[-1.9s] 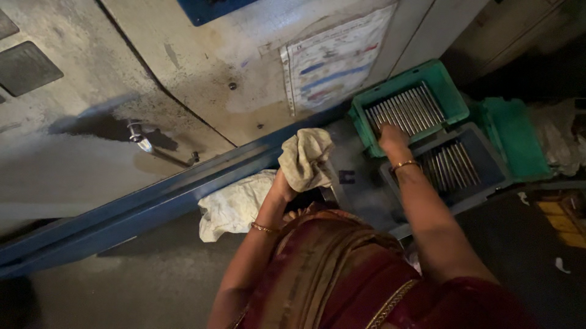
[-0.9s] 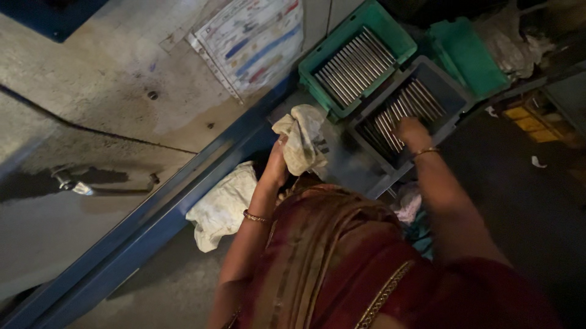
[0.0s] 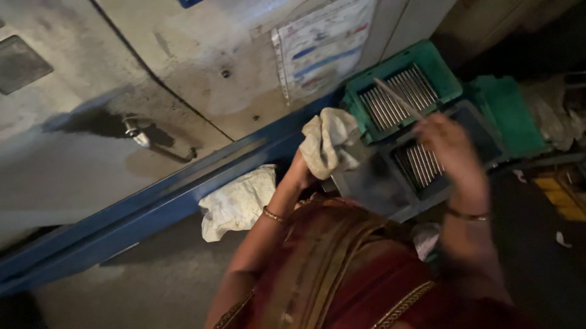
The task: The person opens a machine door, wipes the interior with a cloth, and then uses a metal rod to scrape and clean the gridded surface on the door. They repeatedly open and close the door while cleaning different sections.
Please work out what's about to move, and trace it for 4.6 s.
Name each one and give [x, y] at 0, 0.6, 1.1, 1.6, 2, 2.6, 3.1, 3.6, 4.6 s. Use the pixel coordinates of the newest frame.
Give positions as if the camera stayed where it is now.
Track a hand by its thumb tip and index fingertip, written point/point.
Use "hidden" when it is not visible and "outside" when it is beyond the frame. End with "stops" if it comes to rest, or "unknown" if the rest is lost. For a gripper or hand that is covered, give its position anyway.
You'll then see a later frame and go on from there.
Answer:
beige wiping rag: [328, 142] [299, 124] [302, 112] [321, 132] [341, 104] [332, 126] stops
steel rod: [400, 101] [301, 123] [309, 124] [418, 93] [451, 144] [427, 163] [411, 179] [398, 175] [399, 161]
left hand: [317, 136]/[329, 137] [311, 121]/[319, 121] [314, 119]/[322, 122] [312, 125]/[320, 126] [322, 104]/[329, 107] [328, 157]/[336, 152] [307, 174]/[315, 167] [306, 176]/[314, 170] [309, 171]/[318, 164]
right hand: [424, 128]/[417, 132] [321, 152]/[316, 138] [333, 145]/[325, 138] [427, 121]/[417, 135] [455, 172]/[441, 180] [435, 190]/[424, 200] [421, 206]/[411, 216] [410, 200]/[401, 211] [413, 188]/[404, 197]

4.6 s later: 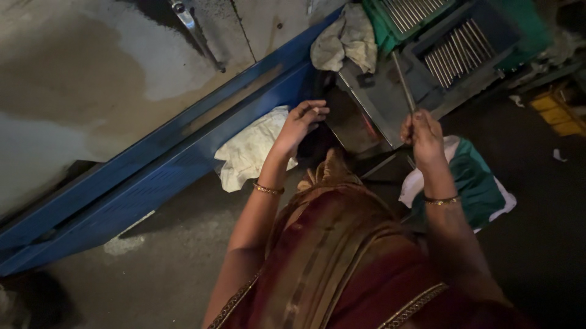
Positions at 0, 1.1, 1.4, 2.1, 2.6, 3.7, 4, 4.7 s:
steel rod: [405, 88] [398, 85] [401, 67] [372, 63] [392, 35] [372, 64] [347, 99] [325, 112]
maroon cloth: hidden hidden hidden [261, 97] [261, 97] [261, 97] [261, 97] [303, 100]
left hand: [315, 110]/[323, 103] [311, 103]/[318, 96] [299, 97]/[305, 90] [274, 98]/[279, 88] [305, 59]/[309, 51] [330, 80]/[332, 75] [330, 110]/[329, 108] [319, 119]/[307, 117]
right hand: [420, 111]/[410, 124] [415, 107]/[408, 120] [420, 90]/[412, 104] [397, 76]/[393, 91] [417, 44]/[413, 61] [386, 77]/[380, 87] [353, 107]/[352, 112] [331, 118]/[331, 123]

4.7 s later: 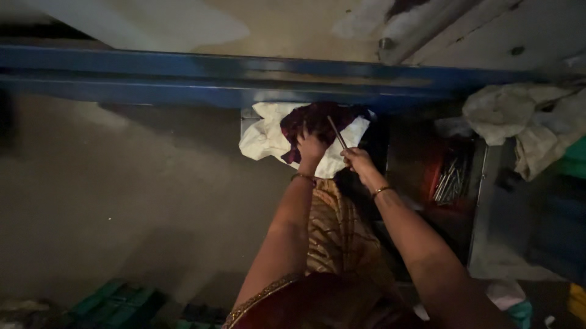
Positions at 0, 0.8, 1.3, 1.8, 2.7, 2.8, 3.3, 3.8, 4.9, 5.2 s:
steel rod: [339, 136] [353, 110] [336, 108] [329, 91] [364, 81] [365, 86] [389, 91] [444, 126] outside outside
maroon cloth: [313, 126] [343, 121] [344, 131] [345, 122] [366, 147] [377, 149] [409, 156] [477, 184] outside outside
left hand: [330, 136]/[321, 124] [330, 118]/[332, 115] [352, 109]/[351, 115] [337, 73]/[346, 86] [361, 83]/[377, 96] [371, 92]/[377, 108] [397, 106]/[400, 115] [432, 146]/[434, 135] outside outside
right hand: [339, 147]/[336, 151] [351, 122]/[344, 127] [343, 127]/[334, 121] [341, 108]/[341, 116] [369, 113]/[366, 124] [367, 119]/[358, 122] [403, 130]/[403, 121] [462, 127]/[483, 111] outside outside

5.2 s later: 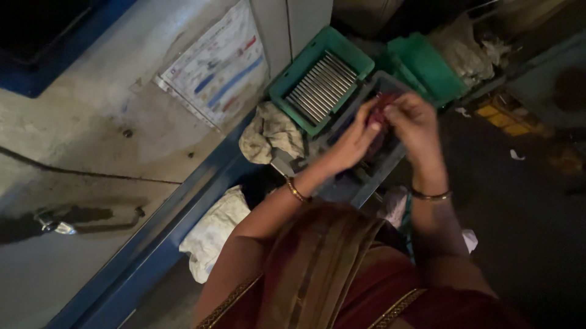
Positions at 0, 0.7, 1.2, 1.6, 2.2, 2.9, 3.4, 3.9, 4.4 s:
steel rod: [380, 113] [411, 106] [450, 92] [401, 96] [278, 129] [209, 206] [212, 212] [158, 147] [77, 96]
maroon cloth: [380, 119] [383, 138] [380, 158] [355, 174] [355, 174] [355, 174] [355, 174] [355, 174] hidden
left hand: [373, 122]/[369, 100] [395, 130]/[392, 127] [389, 168]/[394, 150] [368, 149]/[373, 129] [244, 157]/[252, 148] [183, 252]/[190, 240] [182, 242]/[190, 229] [131, 197]/[128, 184] [15, 159]/outside
right hand: [389, 108]/[392, 108] [438, 82]/[436, 83] [510, 67]/[500, 75] [450, 69]/[446, 71] [310, 87]/[298, 99] [224, 162]/[225, 168] [213, 230]/[191, 232] [142, 148]/[131, 150] [54, 117]/[29, 88]

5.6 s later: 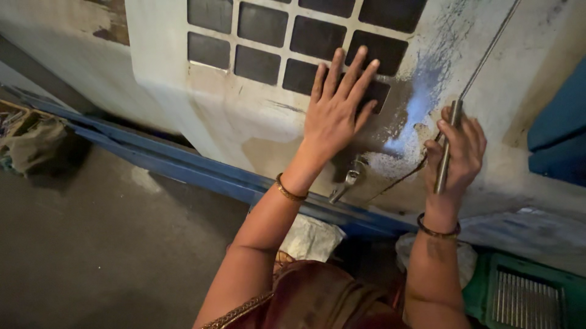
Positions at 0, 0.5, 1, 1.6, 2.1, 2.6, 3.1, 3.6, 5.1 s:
steel rod: [448, 146] [449, 147] [451, 144] [454, 154] [454, 148] [447, 151] [442, 138] [444, 140] [438, 124]
right hand: [426, 141]/[441, 123] [430, 141]/[442, 122] [430, 136]/[445, 119] [444, 138]/[444, 125] [443, 137]/[445, 145] [439, 137]/[442, 140] [422, 133]/[437, 117] [423, 133]/[436, 122] [424, 102]/[416, 82]

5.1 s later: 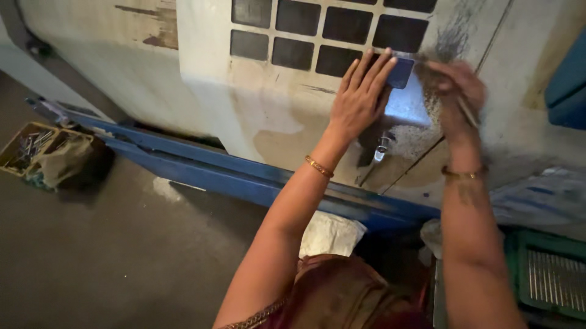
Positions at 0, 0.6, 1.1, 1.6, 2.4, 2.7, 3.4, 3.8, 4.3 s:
steel rod: [458, 99] [428, 93] [422, 95] [430, 89] [433, 85] [442, 81] [437, 87] [433, 87] [422, 83]
left hand: [387, 86]/[393, 56] [386, 89]/[392, 71] [381, 85]/[387, 65] [378, 86]/[384, 57] [382, 93]/[389, 62] [389, 93]/[397, 67] [390, 97]/[398, 71] [386, 97]/[396, 72] [384, 97]/[393, 71]
right hand: [443, 78]/[434, 63] [404, 91]/[411, 80] [395, 101]/[404, 78] [412, 89]/[415, 72] [417, 87]/[419, 68] [427, 82]/[431, 60] [420, 87]/[425, 67] [418, 81]/[424, 64] [397, 84]/[415, 56]

